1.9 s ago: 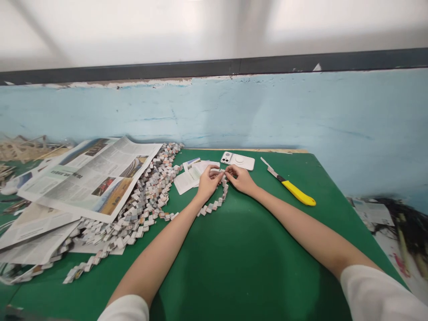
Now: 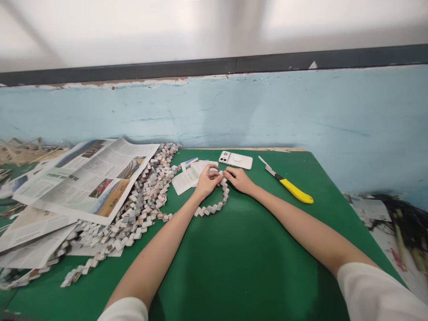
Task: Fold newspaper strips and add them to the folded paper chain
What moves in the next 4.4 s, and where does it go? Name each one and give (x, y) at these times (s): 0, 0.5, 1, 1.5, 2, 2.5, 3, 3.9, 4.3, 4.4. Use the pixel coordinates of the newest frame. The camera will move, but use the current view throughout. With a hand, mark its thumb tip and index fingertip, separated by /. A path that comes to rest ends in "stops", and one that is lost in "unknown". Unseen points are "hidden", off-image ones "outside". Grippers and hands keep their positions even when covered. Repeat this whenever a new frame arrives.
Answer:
left hand: (226, 175)/(218, 170) (227, 176)/(223, 181) (228, 176)/(223, 183) (223, 171)/(219, 180) (223, 172)/(220, 179) (224, 172)/(219, 180) (223, 171)/(219, 179) (224, 173)/(221, 181) (213, 172)/(215, 169) (213, 173)/(212, 165)
right hand: (223, 172)/(228, 179) (223, 172)/(229, 180) (225, 170)/(231, 180) (224, 172)/(220, 165) (224, 172)/(221, 169) (224, 171)/(220, 169) (224, 171)/(221, 168) (226, 168)/(234, 177) (228, 164)/(232, 174) (226, 164)/(228, 173)

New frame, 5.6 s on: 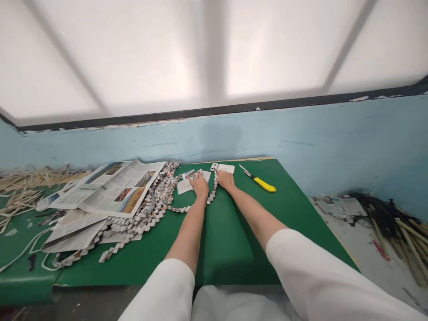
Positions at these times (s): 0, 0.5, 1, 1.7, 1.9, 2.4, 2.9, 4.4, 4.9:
folded paper chain: (209, 201) (202, 208) (197, 222) stops
small newspaper strip: (203, 176) (205, 177) (214, 201) (225, 223) (226, 219) (221, 217) (225, 222) stops
left hand: (202, 180)/(200, 172) (201, 174)/(202, 171) (215, 200)/(212, 195) (222, 227)/(223, 217) (219, 221)/(220, 219) (215, 220)/(216, 212) (214, 227)/(215, 225) (211, 229)/(216, 228) (209, 225)/(214, 222)
right hand: (217, 171)/(219, 175) (221, 176)/(223, 178) (230, 194)/(226, 196) (228, 223)/(225, 222) (231, 217)/(231, 214) (232, 218)/(229, 215) (239, 218)/(235, 218) (234, 215)/(234, 206) (235, 215)/(236, 207)

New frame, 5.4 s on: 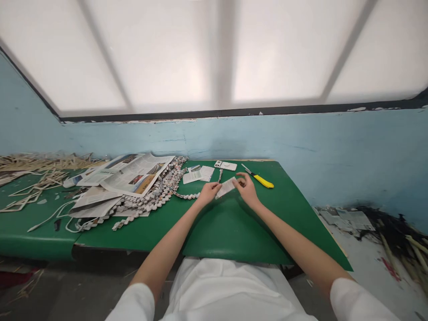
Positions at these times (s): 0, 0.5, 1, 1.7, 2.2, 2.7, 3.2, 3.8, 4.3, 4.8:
left hand: (224, 185)/(223, 192) (230, 184)/(231, 188) (225, 181)/(226, 185) (221, 179)/(221, 183) (221, 182)/(221, 181) (221, 176)/(223, 184) (224, 180)/(223, 181) (217, 177)/(226, 181) (232, 187)/(229, 193) (232, 186)/(229, 193)
right hand: (234, 181)/(235, 176) (229, 180)/(228, 183) (237, 176)/(235, 181) (237, 176)/(236, 183) (229, 187)/(228, 181) (233, 180)/(236, 182) (236, 178)/(236, 178) (238, 180)/(239, 180) (232, 181)/(230, 181) (229, 182)/(232, 191)

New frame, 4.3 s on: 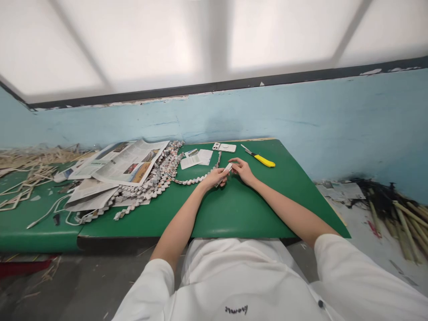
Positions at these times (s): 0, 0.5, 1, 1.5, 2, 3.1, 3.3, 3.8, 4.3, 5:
left hand: (231, 169)/(229, 176) (231, 169)/(229, 176) (230, 168)/(228, 176) (230, 168)/(228, 175) (230, 168)/(227, 176) (226, 166)/(226, 170) (222, 163)/(223, 164) (222, 165)/(224, 162) (223, 165)/(228, 169) (230, 168)/(226, 174)
right hand: (231, 164)/(229, 163) (228, 165)/(231, 174) (228, 166)/(232, 174) (228, 166)/(230, 174) (232, 162)/(234, 170) (237, 157)/(235, 162) (236, 158)/(234, 159) (238, 161)/(237, 160) (235, 164)/(234, 164) (230, 165)/(224, 165)

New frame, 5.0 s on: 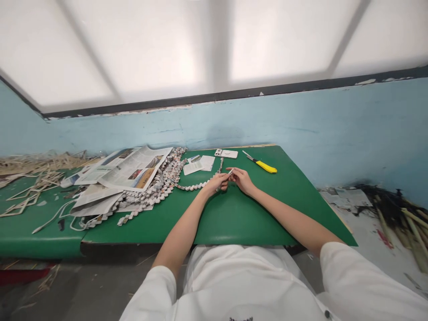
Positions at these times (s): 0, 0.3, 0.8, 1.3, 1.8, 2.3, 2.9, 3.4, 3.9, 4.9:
small newspaper strip: (229, 176) (229, 174) (229, 174) (229, 174) (233, 170) (233, 170) (235, 169) (235, 172) (237, 167) (229, 178)
right hand: (232, 171)/(227, 170) (230, 171)/(225, 174) (230, 170)/(225, 174) (231, 169)/(227, 173) (232, 168)/(229, 173) (231, 169)/(228, 175) (235, 166)/(231, 171) (240, 161)/(236, 165) (230, 171)/(229, 178) (231, 178)/(221, 168)

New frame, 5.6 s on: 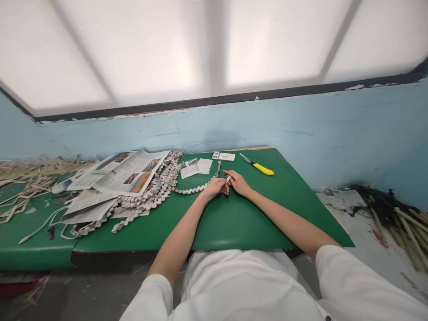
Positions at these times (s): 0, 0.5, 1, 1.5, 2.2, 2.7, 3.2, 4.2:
small newspaper strip: (228, 179) (228, 180) (227, 178) (227, 177) (226, 177) (224, 179) (223, 179) (220, 173)
left hand: (230, 179)/(229, 186) (230, 180)/(228, 185) (230, 177)/(229, 183) (229, 176)/(229, 183) (227, 175)/(226, 181) stops
right hand: (229, 177)/(221, 171) (229, 174)/(225, 177) (228, 174)/(226, 175) (229, 172)/(231, 178) (228, 174)/(232, 182) (224, 180)/(228, 188) (224, 179)/(228, 186) (228, 176)/(225, 176)

